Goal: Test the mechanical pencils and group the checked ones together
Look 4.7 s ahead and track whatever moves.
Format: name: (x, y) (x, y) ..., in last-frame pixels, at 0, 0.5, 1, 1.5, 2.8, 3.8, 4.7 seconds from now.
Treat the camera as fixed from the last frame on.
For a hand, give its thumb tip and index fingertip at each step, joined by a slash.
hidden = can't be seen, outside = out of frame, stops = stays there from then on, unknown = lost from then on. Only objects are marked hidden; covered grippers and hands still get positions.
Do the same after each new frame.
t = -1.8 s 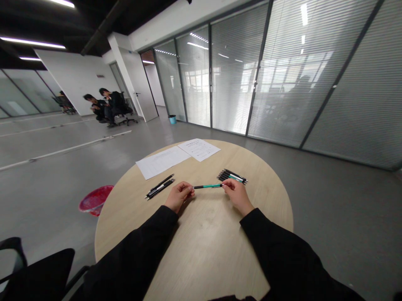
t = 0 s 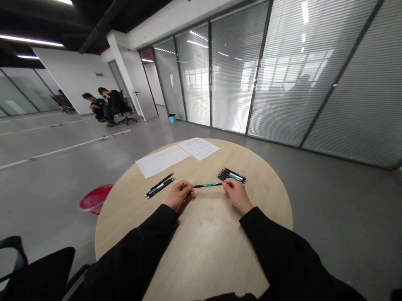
left hand: (194, 186)/(191, 188) (194, 186)/(191, 188) (194, 187)/(191, 188) (194, 187)/(190, 188) (196, 189)/(193, 188) (198, 189)/(195, 197) (199, 191)/(196, 196)

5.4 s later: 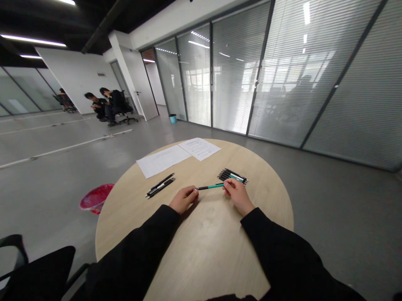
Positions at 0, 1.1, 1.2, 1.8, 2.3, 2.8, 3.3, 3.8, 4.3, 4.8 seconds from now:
left hand: (200, 191)/(197, 200) (199, 191)/(196, 189) (199, 190)/(195, 190) (198, 189)/(195, 188) (197, 187)/(194, 192) (198, 190)/(195, 191) (197, 186)/(194, 195) (199, 190)/(196, 189) (196, 186)/(194, 191) (195, 186)/(192, 187)

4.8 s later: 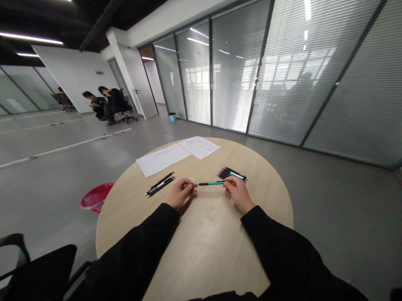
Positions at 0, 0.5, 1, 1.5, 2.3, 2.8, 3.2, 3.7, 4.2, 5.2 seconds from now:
thin dark refill tube: hidden (195, 183) (195, 181) (185, 177) (196, 182) (200, 186) (202, 188) (208, 191) stops
small metal tip cone: (194, 185) (191, 184) (187, 181) hidden hidden hidden hidden hidden hidden hidden
small metal spring: hidden hidden hidden hidden hidden hidden hidden hidden (192, 187) (201, 193)
left hand: (195, 185)/(191, 185) (192, 183)/(188, 183) (186, 180)/(183, 181) (178, 177)/(176, 178) (187, 181)/(184, 183) (191, 183)/(188, 185) (194, 184)/(190, 187) (191, 184)/(187, 185) (196, 187)/(192, 187) (198, 191)/(196, 193)
right hand: (224, 182)/(224, 182) (224, 181)/(224, 182) (227, 180)/(226, 180) (229, 181)/(228, 180) (223, 190)/(219, 192) (217, 191)/(214, 187) (215, 191)/(214, 193) (220, 193)/(220, 195) (215, 193)/(215, 193) (208, 195)/(209, 198)

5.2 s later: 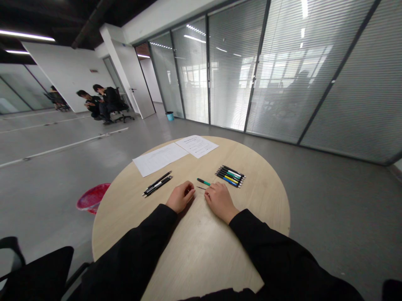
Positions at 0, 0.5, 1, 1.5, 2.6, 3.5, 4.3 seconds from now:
green pencil barrel with black grip: (208, 184) (208, 184) (208, 184) (208, 184) (208, 185) (214, 176) (217, 171)
left hand: (195, 190)/(193, 193) (193, 195)/(196, 195) (193, 196)/(197, 192) (193, 196)/(196, 192) (187, 190)/(189, 190) (201, 188)/(201, 191) (204, 187)/(204, 189)
right hand: (206, 194)/(207, 197) (206, 195)/(208, 197) (207, 195)/(208, 197) (209, 193)/(210, 194) (220, 188)/(221, 191) (224, 182)/(223, 183) (225, 179)/(225, 179)

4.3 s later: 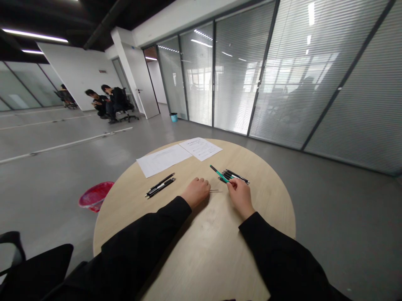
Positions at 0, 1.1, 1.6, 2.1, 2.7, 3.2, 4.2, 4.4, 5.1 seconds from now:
green pencil barrel with black grip: (220, 175) (220, 175) (218, 176) (216, 178) (217, 181) (215, 184) (210, 187) stops
thin dark refill tube: (210, 191) (198, 219) (197, 209) (191, 189) (189, 187) (194, 186) (196, 184) (196, 185) hidden
left hand: (207, 191)/(207, 193) (192, 218)/(193, 218) (192, 209)/(194, 211) (190, 192)/(192, 189) (188, 189)/(190, 188) (188, 187)/(192, 188) (195, 184)/(193, 185) (196, 185)/(194, 187) (196, 186)/(194, 188)
right hand: (229, 183)/(228, 183) (229, 183)/(228, 183) (227, 184)/(227, 184) (228, 184)/(225, 183) (229, 184)/(225, 183) (228, 185)/(224, 183) (221, 190)/(218, 190) stops

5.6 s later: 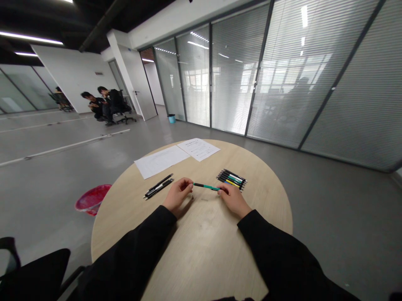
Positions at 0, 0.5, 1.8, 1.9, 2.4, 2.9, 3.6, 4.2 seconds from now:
small metal spring: (204, 200) hidden (189, 183) stops
left hand: (195, 186)/(193, 186) (204, 200)/(204, 200) (187, 182)/(184, 183) (187, 182)/(184, 183) (188, 182)/(186, 184) (190, 183)/(188, 185) (193, 186)/(191, 184) (194, 186)/(192, 187)

